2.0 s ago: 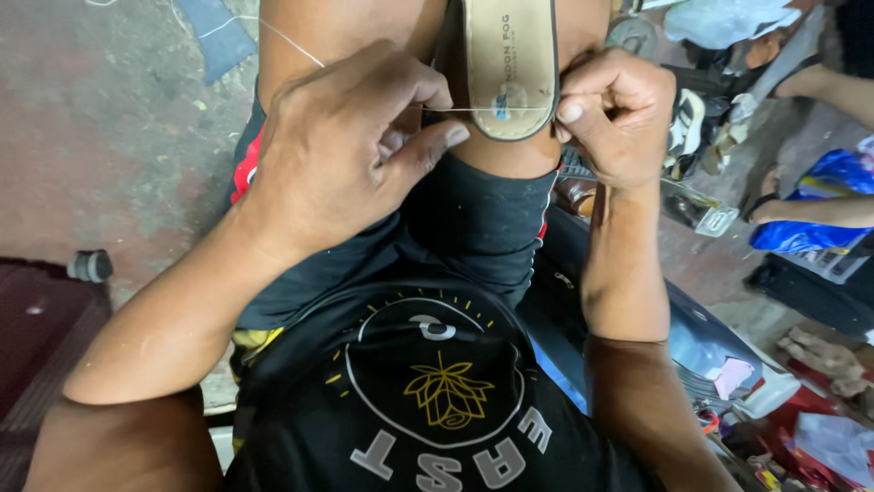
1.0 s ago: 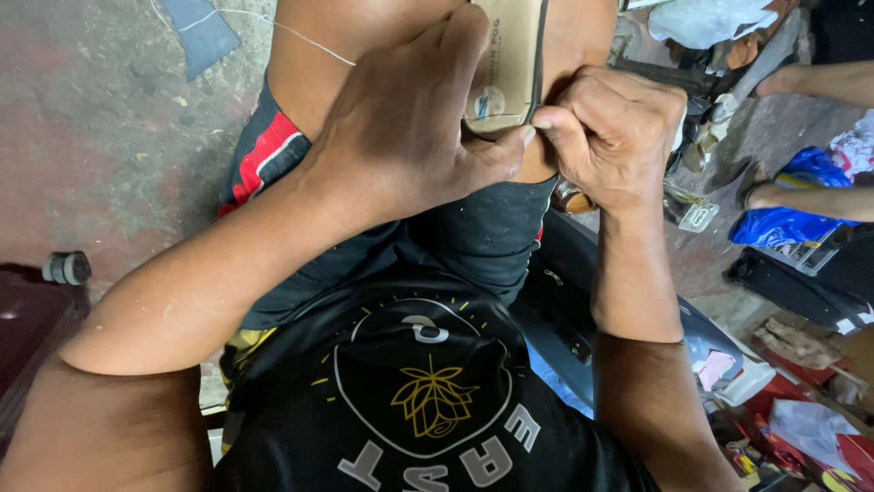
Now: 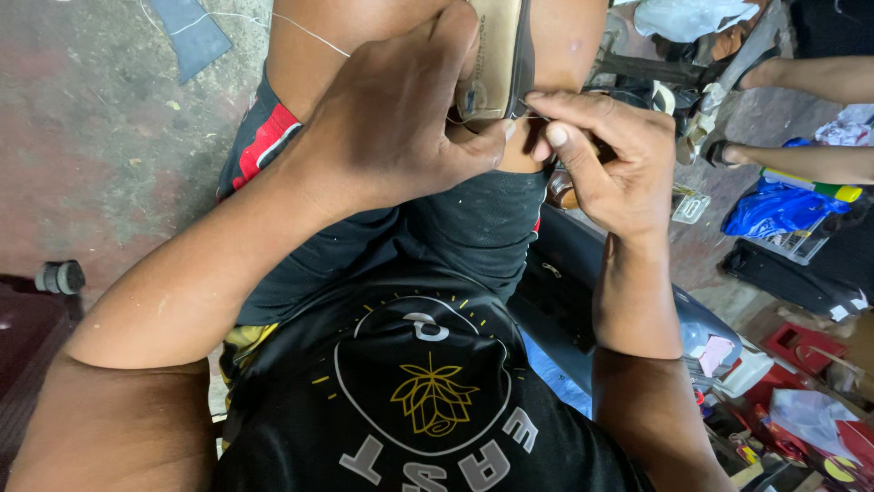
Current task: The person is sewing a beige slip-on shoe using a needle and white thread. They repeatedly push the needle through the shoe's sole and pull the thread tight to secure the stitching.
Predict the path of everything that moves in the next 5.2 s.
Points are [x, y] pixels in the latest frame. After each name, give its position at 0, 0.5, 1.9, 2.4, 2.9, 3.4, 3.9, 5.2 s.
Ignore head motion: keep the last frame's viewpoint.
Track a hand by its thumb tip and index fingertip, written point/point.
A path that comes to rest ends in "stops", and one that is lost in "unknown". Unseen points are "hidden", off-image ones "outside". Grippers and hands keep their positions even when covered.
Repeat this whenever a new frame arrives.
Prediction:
beige slip-on shoe: [500, 44] [500, 46] [503, 46] [501, 42] [498, 45] [504, 50] [506, 48] [482, 19]
sewing awl with wooden handle: [535, 109] [566, 120] [585, 114] [580, 108] [579, 115] [573, 115] [572, 111] [557, 94]
white thread: [311, 34] [307, 37] [324, 42] [338, 40] [332, 41] [335, 42] hidden [281, 52]
left hand: [497, 124]/[464, 51] [500, 133]/[464, 59] [486, 93]/[455, 114] [474, 93]/[448, 108] [477, 100]/[453, 102] [482, 100]/[453, 110] [491, 94]/[460, 104] [444, 91]/[451, 70]
right hand: [549, 119]/[538, 103] [561, 113]/[541, 96] [556, 104]/[555, 107] [550, 95]/[552, 102] [542, 112]/[549, 110] [536, 113]/[546, 113] [533, 107]/[543, 110] [518, 83]/[522, 95]

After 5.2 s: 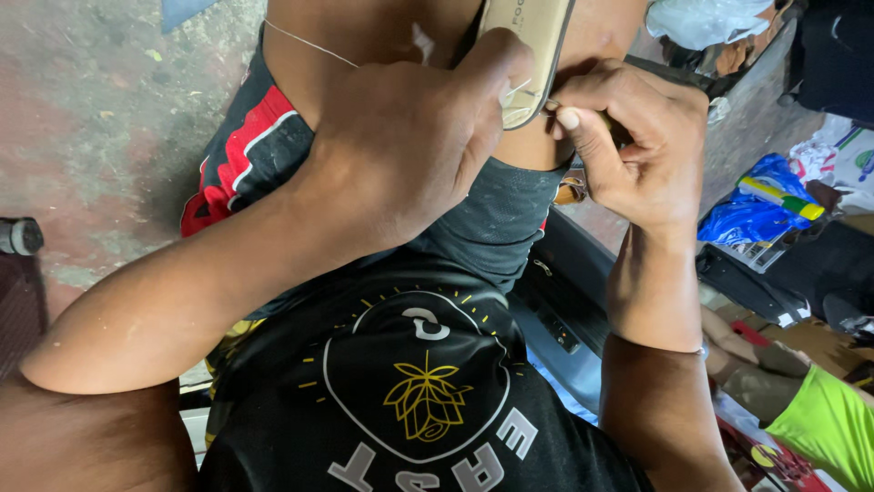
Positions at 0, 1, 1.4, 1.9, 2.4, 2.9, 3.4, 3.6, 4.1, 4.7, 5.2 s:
beige slip-on shoe: [535, 30] [549, 50] [555, 51] [539, 43] [581, 52] [520, 32] [527, 23] [524, 29] [525, 23] [537, 28] [530, 40]
sewing awl with wooden handle: [601, 118] [599, 118] [598, 118] [615, 112] [592, 119] hidden hidden hidden hidden hidden [547, 95]
white thread: [314, 45] [313, 59] [319, 72] [528, 102] [347, 50] [477, 86] [386, 15] [381, 36] [443, 79] [338, 12] [334, 1]
left hand: [486, 104]/[498, 84] [488, 124]/[505, 76] [524, 134]/[509, 85] [527, 125]/[502, 11] [553, 140]/[595, 63] [460, 99]/[424, 87] [249, 17]/[219, 40] [33, 2]/[7, 7] [365, 75]/[383, 77] [505, 146]/[525, 12] [491, 119]/[498, 2]
right hand: [561, 102]/[562, 113] [545, 137]/[594, 149] [558, 118]/[635, 128] [627, 101]/[658, 143] [614, 117]/[621, 140] [540, 263]/[524, 195] [470, 122]/[544, 50] [470, 117]/[543, 54] [475, 114]/[547, 50] [492, 124]/[549, 47] [561, 124]/[562, 94]

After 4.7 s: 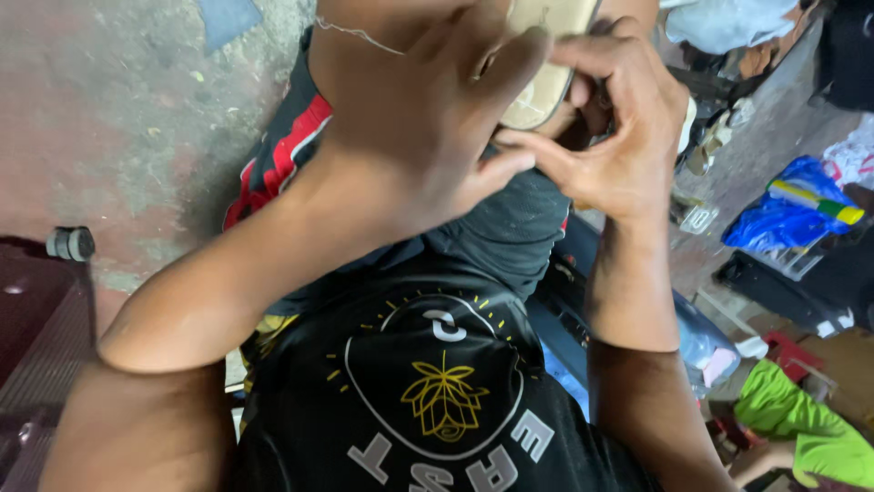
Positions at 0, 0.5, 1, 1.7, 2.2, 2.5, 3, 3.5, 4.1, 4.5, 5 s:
beige slip-on shoe: [549, 41] [538, 52] [534, 44] [546, 45] [566, 62] [565, 55] [559, 56] [548, 61] [548, 50] [556, 61] [558, 44]
sewing awl with wooden handle: hidden [562, 104] [599, 153] [576, 111] [584, 118] [622, 139] [567, 115] [560, 119] [605, 133] [609, 126] [609, 123]
white thread: [362, 34] [359, 24] [349, 20] [346, 23] [573, 130] [569, 129] [563, 126] [486, 90] [349, 25] [518, 86] [350, 34]
left hand: [521, 153]/[536, 26] [507, 128]/[511, 18] [512, 124]/[509, 13] [521, 113]/[536, 3] [538, 94]/[544, 55] [531, 93]/[531, 62] [526, 82]/[521, 68] [515, 72]/[508, 73] [503, 113]/[506, 67] [492, 75]/[477, 97] [528, 117]/[520, 69]
right hand: [508, 134]/[563, 58] [576, 132]/[576, 102] [573, 125]/[566, 104] [604, 128]/[589, 100] [600, 121]/[590, 110] [597, 123]/[586, 112] [589, 120]/[577, 112] [571, 117]/[575, 115] [572, 122]/[577, 127] [571, 115]/[577, 113] [574, 109]/[580, 118]

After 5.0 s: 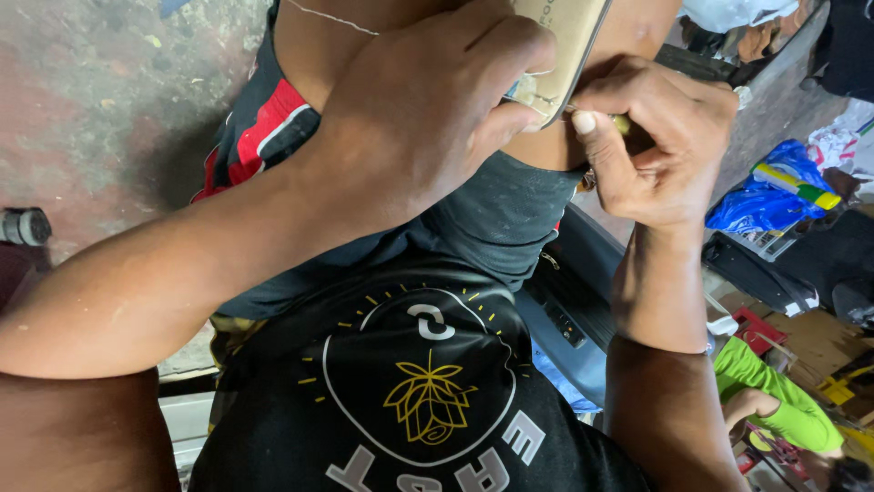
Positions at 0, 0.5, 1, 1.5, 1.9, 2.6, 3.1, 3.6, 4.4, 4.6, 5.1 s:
beige slip-on shoe: [567, 38] [565, 46] [544, 46] [556, 49] [564, 44] [519, 32] [568, 141] [528, 33] [494, 22] [490, 38] outside
sewing awl with wooden handle: [615, 123] [616, 127] [551, 113] [577, 108] [595, 103] hidden hidden [648, 179] hidden hidden hidden
white thread: [335, 19] [336, 31] [335, 34] [334, 37] [338, 32] [380, 54] [587, 96] [587, 159] [602, 79] [599, 93] [552, 116]
left hand: [529, 116]/[524, 67] [516, 102]/[520, 75] [486, 132]/[489, 93] [493, 122]/[499, 71] [535, 150]/[519, 27] [576, 157]/[629, 90] [565, 103]/[569, 103] [553, 120]/[635, 86] [484, 171]/[529, 26] [481, 158]/[521, 9] [554, 150]/outside
right hand: [579, 107]/[583, 115] [588, 109]/[583, 117] [579, 124]/[575, 124] [554, 125]/[615, 135] [566, 118]/[638, 130] [596, 137]/[657, 159] [523, 186]/[579, 109] [584, 176]/[601, 178] [746, 77]/[782, 55] outside [590, 131]/[602, 84]

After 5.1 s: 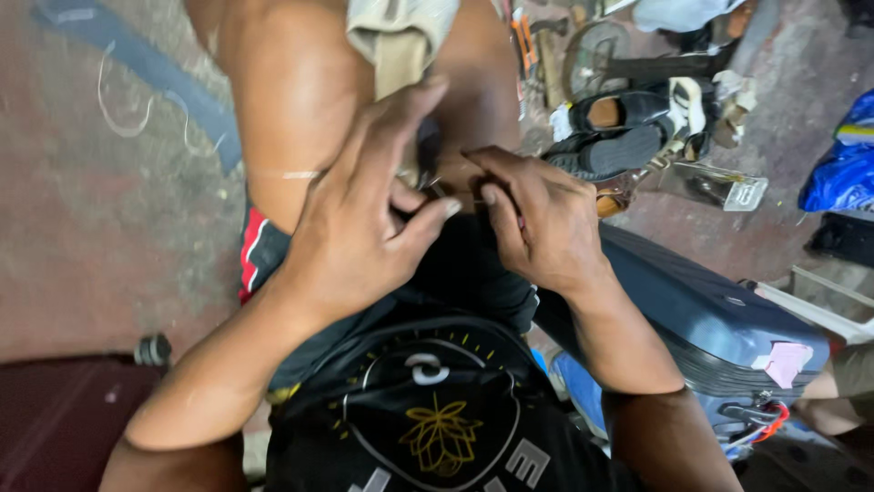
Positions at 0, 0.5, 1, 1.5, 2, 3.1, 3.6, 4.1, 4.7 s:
beige slip-on shoe: [403, 68] [409, 96] [413, 104] [422, 119] [407, 132] [414, 122] [426, 123] [446, 114] [441, 131]
sewing awl with wooden handle: hidden [472, 179] [469, 178] [463, 181] [488, 205] [512, 166] [530, 157] [544, 150] [561, 158]
white thread: [437, 183] [378, 180] [394, 166] [324, 145] [429, 176] [440, 169] [457, 150] [499, 87] [492, 149]
left hand: [449, 205]/[425, 94] [351, 193]/[323, 176] [359, 182]/[335, 160] [228, 142]/[210, 155] [363, 192]/[346, 179] [378, 186]/[357, 145] [380, 188]/[360, 170] [430, 187]/[384, 138] [427, 191]/[383, 110]
right hand: [489, 182]/[479, 149] [410, 222]/[450, 145] [405, 189]/[437, 140] [401, 191]/[434, 141] [441, 238]/[474, 111] [490, 172]/[512, 139] [513, 125]/[514, 145] [570, 109]/[555, 120] [577, 125]/[543, 121]

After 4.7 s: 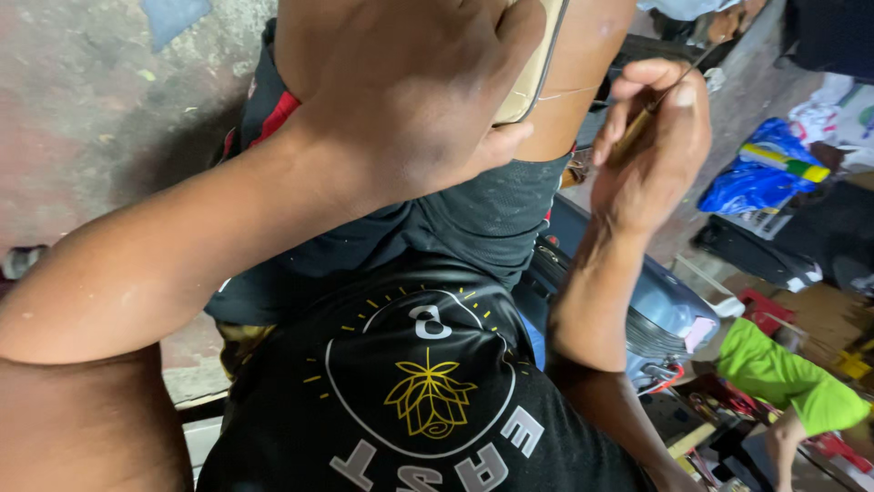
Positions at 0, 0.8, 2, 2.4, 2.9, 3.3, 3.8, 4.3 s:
beige slip-on shoe: [539, 55] [516, 47] [528, 74] [530, 62] [531, 56] [516, 69] [520, 68] [513, 72]
sewing awl with wooden handle: [645, 120] [587, 149] [553, 108] [597, 117] [584, 122] [581, 127] [577, 127] [574, 124]
white thread: [567, 93] [515, 110] hidden [540, 123] [535, 127] [530, 132] [523, 133] [520, 129]
left hand: [517, 125]/[525, 1] [475, 129]/[494, 43] [501, 104]/[511, 40] [502, 61]/[485, 59] [501, 65]/[475, 68] [504, 65]/[477, 82] [498, 53]/[462, 69] [505, 71]/[493, 54]
right hand: [682, 87]/[635, 74] [550, 120]/[544, 99] [565, 105]/[561, 103] [556, 108]/[560, 109] [549, 110]/[554, 114] [547, 115]/[560, 119] [531, 110]/[560, 133] [527, 104]/[557, 127]

